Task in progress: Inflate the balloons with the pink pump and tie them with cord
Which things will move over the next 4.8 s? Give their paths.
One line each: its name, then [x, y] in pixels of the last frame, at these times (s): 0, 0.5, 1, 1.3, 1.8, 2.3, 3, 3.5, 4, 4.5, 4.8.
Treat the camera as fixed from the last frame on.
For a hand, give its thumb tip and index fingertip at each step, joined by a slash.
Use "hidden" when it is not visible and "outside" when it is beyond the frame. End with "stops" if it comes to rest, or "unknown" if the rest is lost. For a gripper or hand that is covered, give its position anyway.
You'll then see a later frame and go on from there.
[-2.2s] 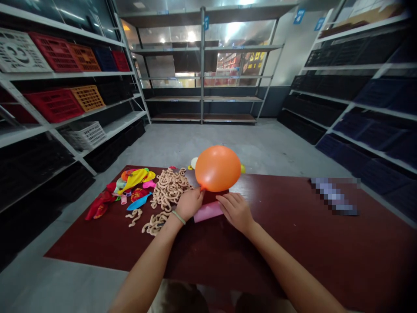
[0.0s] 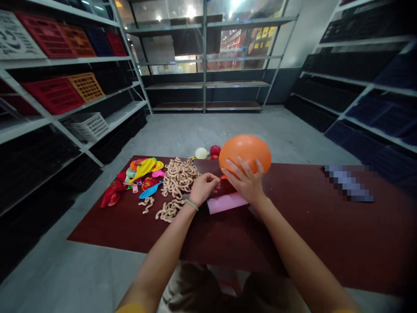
orange balloon: [245, 156] [244, 158] [248, 163] [248, 163] [241, 168] [238, 164] [224, 154] [217, 138] [215, 148] [221, 158] [223, 161]
piece of beige cord: hidden hidden [178, 172] [184, 163] [216, 152] [215, 166] [209, 169] [206, 170] [209, 165] [208, 167] [214, 164]
left hand: [220, 180]/[219, 182] [217, 180]/[219, 183] [219, 182]/[221, 181] [220, 179]/[220, 183] [220, 178]/[220, 181] [214, 174]/[213, 176] [205, 168]/[205, 172] [202, 167]/[202, 171] [204, 167]/[203, 171] [200, 170]/[202, 165] [210, 173]/[214, 172]

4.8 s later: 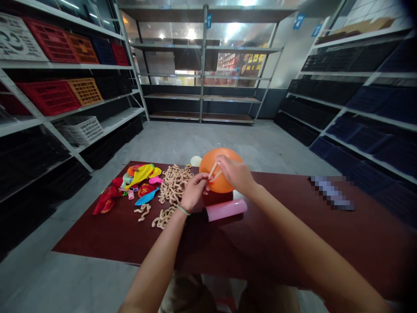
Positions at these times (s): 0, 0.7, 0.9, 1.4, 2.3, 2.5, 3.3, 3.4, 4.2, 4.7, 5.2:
orange balloon: [221, 169] [226, 174] [230, 177] [226, 171] [214, 163] [220, 165] [212, 164] [213, 164] [214, 164] stops
piece of beige cord: [212, 171] [217, 177] [215, 180] [205, 178] [207, 178] [212, 182] stops
left hand: [209, 180]/[212, 179] [215, 183]/[214, 190] [218, 186]/[215, 192] [212, 179]/[213, 190] [215, 180]/[212, 181] [219, 186]/[217, 186] [215, 188]/[211, 187] [214, 187]/[211, 186] [215, 188]/[212, 187] [210, 181]/[207, 182] [212, 183]/[211, 184]
right hand: [220, 164]/[216, 163] [214, 171]/[215, 168] [205, 173]/[208, 171] [213, 169]/[208, 169] [231, 178]/[227, 175] [225, 184]/[220, 181] [221, 190]/[220, 191] [221, 190]/[219, 192] [222, 187]/[221, 190] [225, 183]/[223, 185] [221, 187]/[224, 186]

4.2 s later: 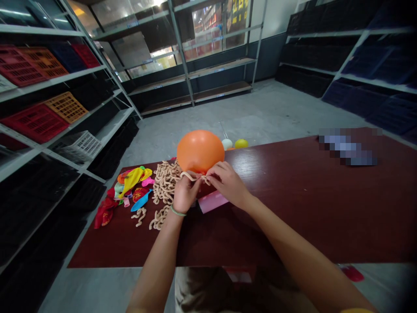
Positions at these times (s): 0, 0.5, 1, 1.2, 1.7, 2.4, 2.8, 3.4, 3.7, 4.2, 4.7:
orange balloon: [201, 151] [207, 148] [204, 149] [206, 149] [206, 144] [201, 152] stops
pink hand pump: [210, 202] [210, 202] [210, 202] [210, 202] [210, 202] [210, 202] [210, 202] [210, 202] [207, 203] [210, 187] [214, 174]
piece of beige cord: [195, 177] [196, 173] [196, 173] [196, 174] [198, 172] [216, 138] hidden hidden hidden hidden hidden
blue balloon: [141, 203] [141, 203] [141, 203] [141, 203] [141, 203] [141, 203] [141, 203] [141, 203] [144, 193] [154, 185] [168, 188]
left hand: [202, 178]/[200, 178] [196, 173]/[194, 173] [198, 174]/[199, 175] [199, 175]/[199, 176] [199, 174]/[199, 175] [196, 164]/[195, 158] [163, 190]/[166, 187] [152, 195]/[151, 189] [148, 193]/[150, 190] [151, 171]/[153, 172] [171, 170]/[172, 170]
right hand: [208, 176]/[208, 180] [213, 171]/[212, 172] [208, 177]/[213, 174] [210, 175]/[214, 179] [215, 173]/[218, 175] [224, 166]/[218, 164] [201, 191]/[200, 189] [192, 211]/[193, 201] [202, 211]/[201, 197] [210, 195]/[209, 184] [212, 181]/[214, 167]

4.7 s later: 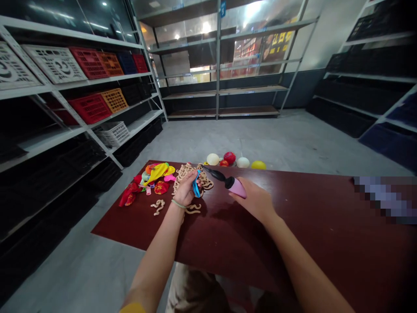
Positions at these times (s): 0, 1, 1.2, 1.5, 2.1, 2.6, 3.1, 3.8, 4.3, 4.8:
pink hand pump: [237, 187] [236, 190] [237, 190] [241, 190] [234, 191] [233, 190] [228, 193] [228, 194] [227, 195] [220, 193]
blue balloon: [196, 187] [194, 173] [195, 174] [197, 180] [197, 175] [197, 167] [188, 169] [189, 171] [192, 171] [182, 169]
left hand: [198, 173]/[198, 173] [199, 173]/[196, 167] [200, 175]/[198, 169] [203, 182]/[203, 177] [198, 173]/[193, 169] [197, 171]/[199, 174] [193, 170]/[195, 168] [195, 171]/[197, 172] [199, 172]/[203, 175] [187, 172]/[196, 167]
right hand: [232, 193]/[236, 180] [232, 195]/[236, 182] [233, 195]/[237, 182] [239, 194]/[240, 182] [230, 196]/[233, 183] [229, 194]/[234, 180] [223, 199]/[228, 186] [223, 200]/[228, 186] [222, 201]/[226, 188] [219, 201]/[221, 187]

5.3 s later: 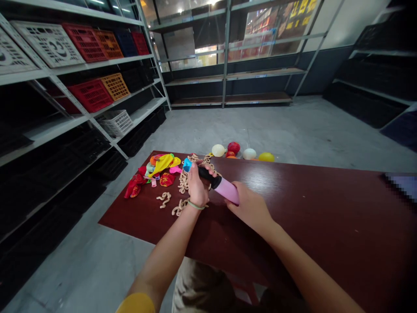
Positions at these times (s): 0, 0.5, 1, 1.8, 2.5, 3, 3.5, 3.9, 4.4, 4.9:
blue balloon: [188, 164] [153, 163] [177, 158] [180, 151] [177, 150] [143, 165] [158, 159] [154, 159] [147, 158] [157, 152]
left hand: [195, 162]/[202, 163] [170, 162]/[173, 168] [193, 165]/[195, 171] [197, 163]/[198, 169] [199, 165]/[200, 170] [174, 165]/[174, 171] [188, 165]/[188, 169] [184, 165]/[185, 170] [179, 163]/[180, 169] [192, 164]/[193, 172]
right hand: [229, 198]/[231, 184] [224, 201]/[229, 189] [227, 201]/[229, 195] [229, 199]/[231, 191] [232, 199]/[234, 191] [243, 193]/[243, 181] [238, 197]/[238, 185] [239, 196]/[238, 185] [245, 191]/[244, 179] [232, 197]/[231, 184]

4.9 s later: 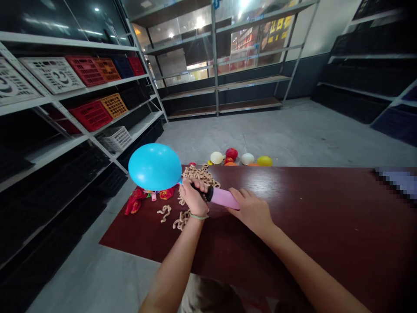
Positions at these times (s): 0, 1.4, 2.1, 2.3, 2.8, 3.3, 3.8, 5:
pink hand pump: [222, 197] [226, 197] [236, 189] [227, 195] [233, 191] [219, 199] [234, 192] [221, 198]
blue balloon: [155, 167] [132, 191] [133, 190] [144, 178] [138, 173] [152, 168] [133, 180] [150, 169]
left hand: [189, 175]/[191, 183] [171, 176]/[173, 183] [168, 175]/[171, 180] [176, 174]/[180, 180] [172, 173]/[175, 180] [183, 174]/[188, 179] [173, 174]/[177, 180] [185, 173]/[189, 179]
right hand: [231, 205]/[230, 192] [239, 203]/[237, 191] [251, 194]/[248, 182] [240, 201]/[239, 189] [249, 197]/[246, 185] [231, 208]/[230, 195] [249, 198]/[246, 187] [230, 208]/[229, 195]

